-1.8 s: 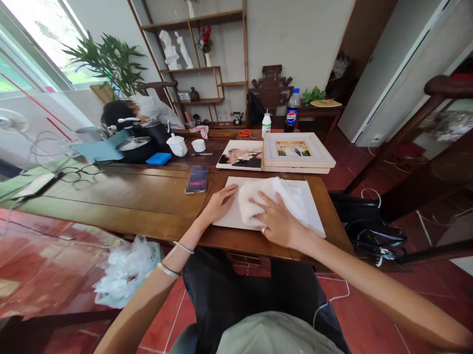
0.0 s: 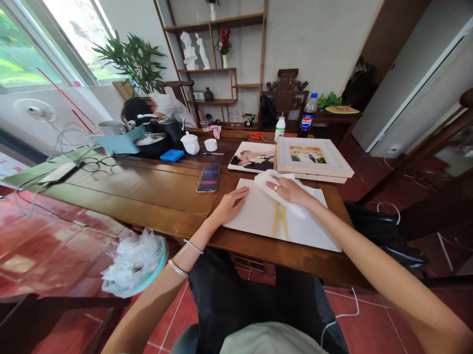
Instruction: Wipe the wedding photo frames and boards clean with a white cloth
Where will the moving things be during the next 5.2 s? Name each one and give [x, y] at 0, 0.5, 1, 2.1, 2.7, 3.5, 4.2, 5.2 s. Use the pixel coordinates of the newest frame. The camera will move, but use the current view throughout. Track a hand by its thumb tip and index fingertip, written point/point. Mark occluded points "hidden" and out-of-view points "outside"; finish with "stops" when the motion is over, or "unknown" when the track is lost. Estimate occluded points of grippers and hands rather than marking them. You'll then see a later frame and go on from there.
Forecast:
white cloth: [279, 192] [319, 211] [315, 202] [306, 200] [295, 197] [301, 220] [285, 233] [277, 206]
right hand: [267, 182]/[266, 181] [310, 218]/[306, 210] [304, 206]/[299, 200] [296, 213]/[283, 202] [293, 212]/[288, 206] [303, 240]/[296, 238] [298, 269]/[273, 259] [270, 229]/[257, 219]

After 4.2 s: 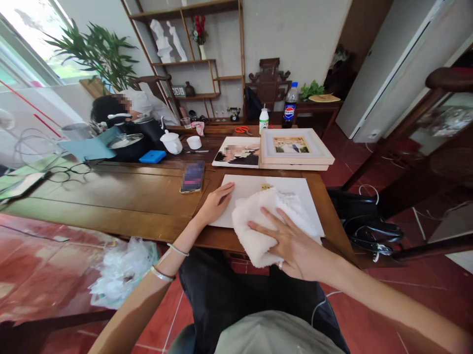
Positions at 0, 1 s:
white cloth: [270, 224] [260, 199]
right hand: [282, 258]/[259, 251] [255, 222]/[242, 213]

